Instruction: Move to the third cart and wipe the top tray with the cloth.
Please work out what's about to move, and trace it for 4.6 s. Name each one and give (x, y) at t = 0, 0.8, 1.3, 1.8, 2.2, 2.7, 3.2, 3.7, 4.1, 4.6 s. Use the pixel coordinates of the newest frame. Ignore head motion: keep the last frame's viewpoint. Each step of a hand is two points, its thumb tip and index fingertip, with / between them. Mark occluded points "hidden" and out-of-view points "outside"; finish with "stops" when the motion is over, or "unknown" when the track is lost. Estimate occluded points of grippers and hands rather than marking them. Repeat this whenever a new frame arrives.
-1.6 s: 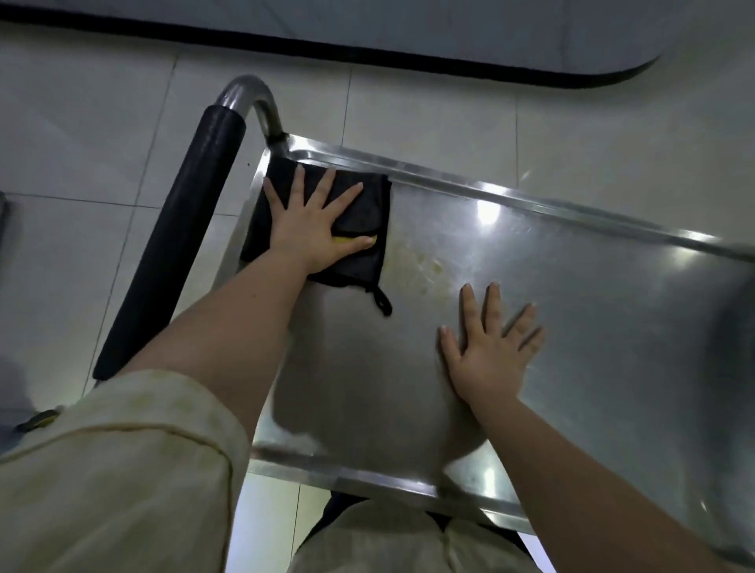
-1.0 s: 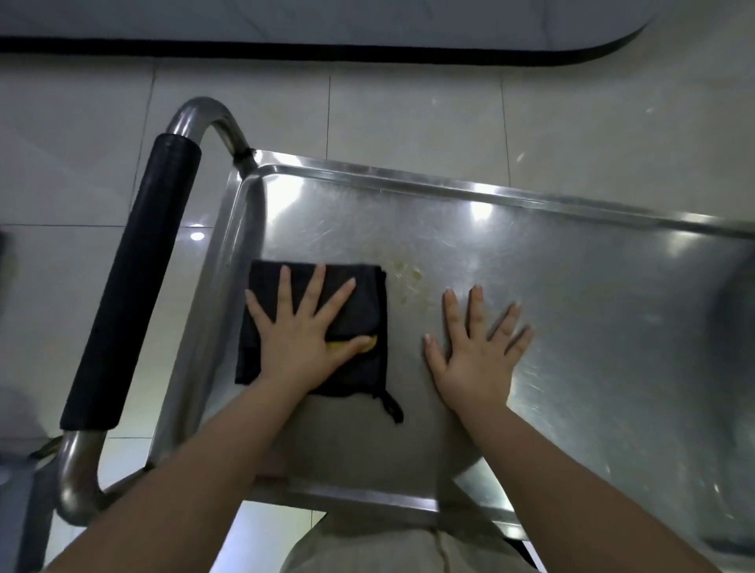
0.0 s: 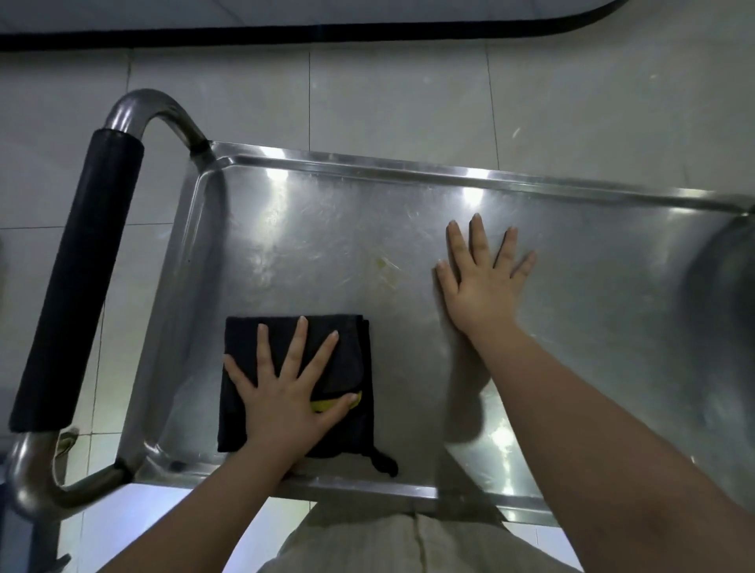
black and yellow cleaning cloth: (297, 385) (373, 353) (417, 275) (382, 231) (471, 250) (325, 253) (250, 227) (341, 254) (222, 317) (222, 372)
left hand: (352, 394)/(331, 333) (425, 372)/(412, 307) (473, 284)/(449, 229) (435, 234)/(402, 188) (532, 271)/(509, 216) (371, 258)/(333, 207) (322, 232)/(298, 182) (397, 267)/(391, 224) (286, 314)/(269, 268) (276, 377)/(261, 326)
right hand: (441, 260)/(457, 223) (451, 261)/(459, 224) (551, 288)/(567, 253) (551, 289)/(563, 251) (543, 292)/(558, 254) (508, 288)/(523, 250) (414, 278)/(428, 243) stops

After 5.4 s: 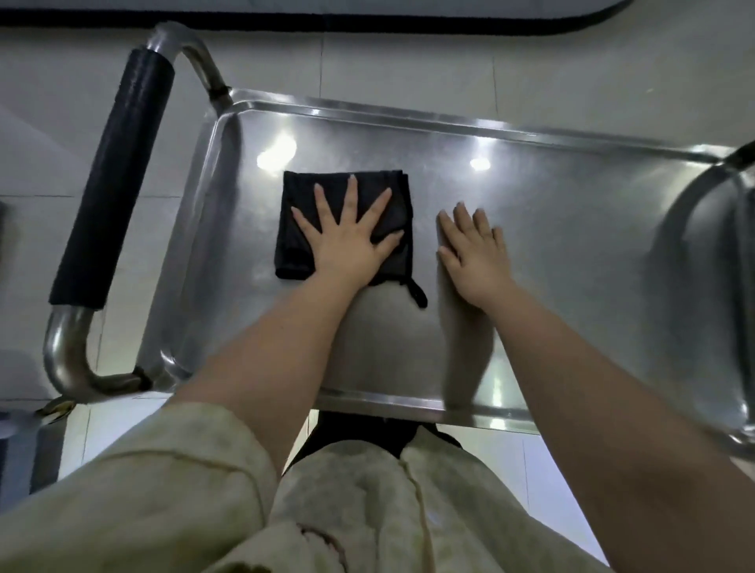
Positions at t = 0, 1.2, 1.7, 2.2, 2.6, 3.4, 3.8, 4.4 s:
black and yellow cleaning cloth: (344, 227) (613, 347) (691, 339) (610, 276) (592, 178) (584, 356) (683, 385) (705, 392)
left hand: (402, 231)/(384, 189) (683, 382)/(675, 335) (524, 275)/(516, 236) (503, 262)/(504, 227) (507, 265)/(505, 228) (515, 264)/(513, 226) (605, 300)/(584, 282) (687, 351)/(674, 333)
right hand: (442, 248)/(443, 213) (707, 319)/(707, 285) (651, 328)/(668, 289) (560, 268)/(574, 229) (550, 176)/(562, 137) (537, 362)/(547, 314) (698, 357)/(711, 319) (750, 360)/(743, 345)

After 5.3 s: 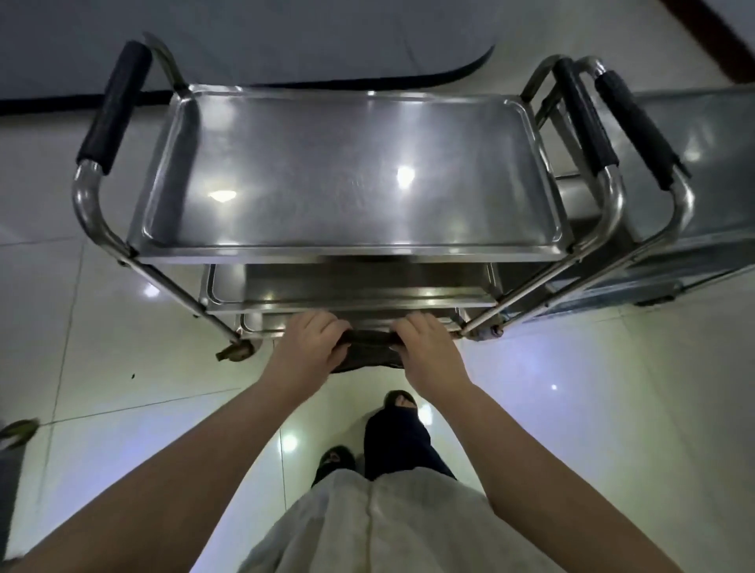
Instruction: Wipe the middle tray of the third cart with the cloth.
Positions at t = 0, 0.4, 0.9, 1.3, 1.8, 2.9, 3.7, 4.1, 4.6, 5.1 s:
black and yellow cleaning cloth: (369, 350) (401, 362) (435, 291) (442, 287) (405, 276) (410, 260) (406, 284) (452, 281) (407, 253) (401, 265)
left hand: (342, 342)/(343, 330) (383, 356)/(381, 351) (418, 271)/(416, 266) (379, 248)/(376, 231) (375, 245)/(371, 231) (367, 245)/(367, 230) (367, 248)/(364, 234) (367, 249)/(365, 234) (364, 237)/(362, 220) (362, 235)/(362, 219)
right hand: (398, 352)/(394, 338) (421, 362)/(417, 357) (447, 269)/(448, 257) (424, 282)/(429, 262) (378, 276)/(385, 254) (386, 256)/(397, 236) (386, 284)/(390, 262) (428, 275)/(436, 256) (384, 251)/(385, 231) (376, 264)/(378, 244)

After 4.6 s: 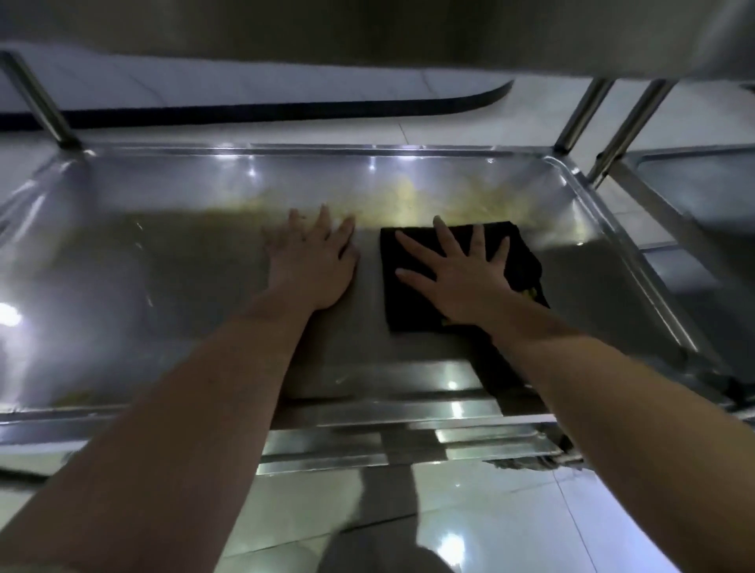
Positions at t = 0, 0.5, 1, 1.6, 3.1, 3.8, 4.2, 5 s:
black and yellow cleaning cloth: (460, 276) (448, 302) (422, 206) (436, 237) (488, 263) (614, 337) (562, 223) (455, 329)
left hand: (355, 242)/(350, 211) (351, 240)/(352, 207) (354, 242)/(344, 209) (359, 241)/(352, 209) (365, 244)/(356, 210) (363, 244)/(355, 212) (372, 252)/(363, 214) (353, 237)/(347, 211)
right hand: (401, 271)/(403, 228) (381, 298)/(387, 252) (367, 194)/(383, 170) (384, 234)/(389, 196) (439, 261)/(437, 220) (568, 338)/(558, 284) (515, 232)/(515, 195) (386, 316)/(402, 268)

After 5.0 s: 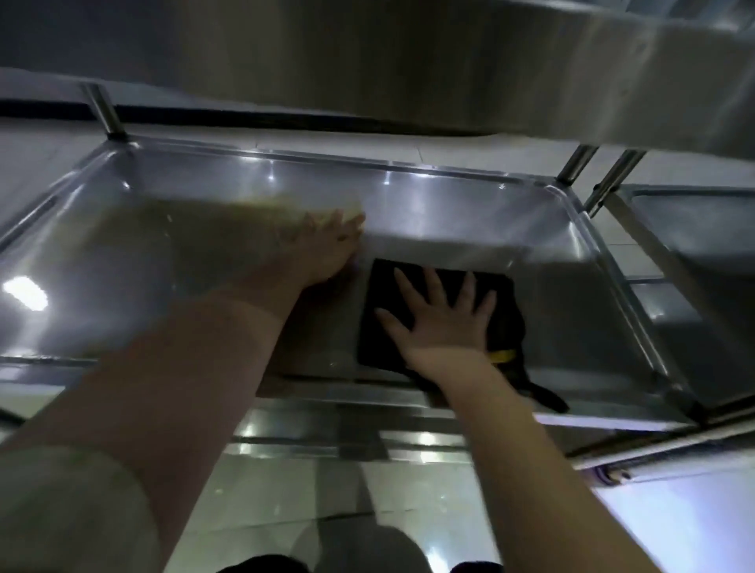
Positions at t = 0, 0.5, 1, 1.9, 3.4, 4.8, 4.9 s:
black and yellow cleaning cloth: (442, 324) (344, 323) (314, 255) (305, 209) (231, 206) (112, 321) (118, 321)
left hand: (359, 235)/(356, 211) (391, 318)/(377, 271) (361, 249)/(341, 209) (355, 218)/(342, 180) (278, 212)/(271, 175) (166, 347)/(178, 277) (173, 344)/(183, 276)
right hand: (382, 305)/(400, 265) (390, 259)/(390, 234) (384, 265)/(389, 235) (379, 261)/(385, 230) (298, 251)/(309, 221) (295, 253)/(310, 224) (282, 248)/(301, 219)

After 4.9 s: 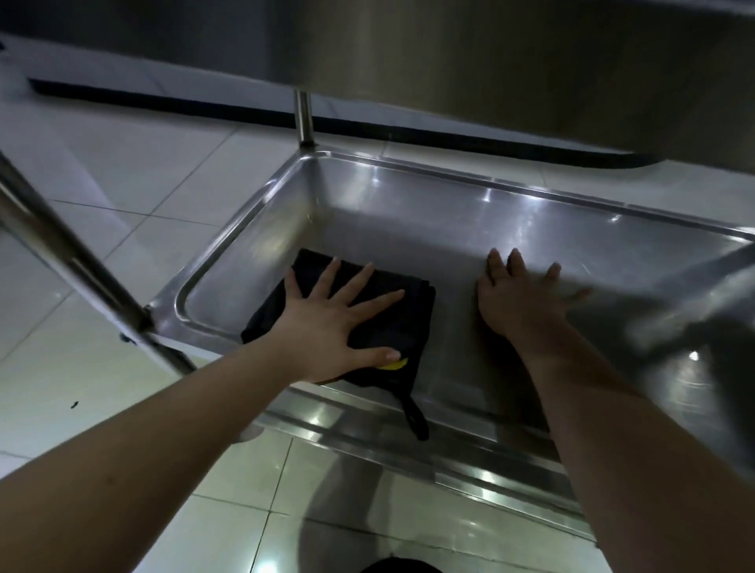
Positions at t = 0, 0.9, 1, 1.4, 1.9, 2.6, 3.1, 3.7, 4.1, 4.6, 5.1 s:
black and yellow cleaning cloth: (347, 319) (298, 261) (321, 232) (309, 233) (271, 296) (281, 303) (288, 279) (475, 239) (319, 224) (323, 293) (419, 363)
left hand: (395, 352)/(401, 286) (340, 273)/(343, 230) (361, 242)/(360, 204) (350, 249)/(351, 208) (313, 319)/(322, 263) (324, 326)/(327, 269) (332, 293)/(329, 244) (518, 257)/(503, 218) (367, 240)/(349, 206) (360, 313)/(351, 261) (471, 405)/(465, 331)
right hand: (476, 271)/(492, 244) (394, 277)/(409, 241) (396, 277)/(411, 241) (395, 281)/(410, 243) (396, 283)/(411, 245) (396, 285)/(411, 248) (537, 327)/(543, 288) (537, 321)/(548, 279) (517, 324)/(525, 282) (512, 336)/(514, 293) (512, 339)/(513, 296)

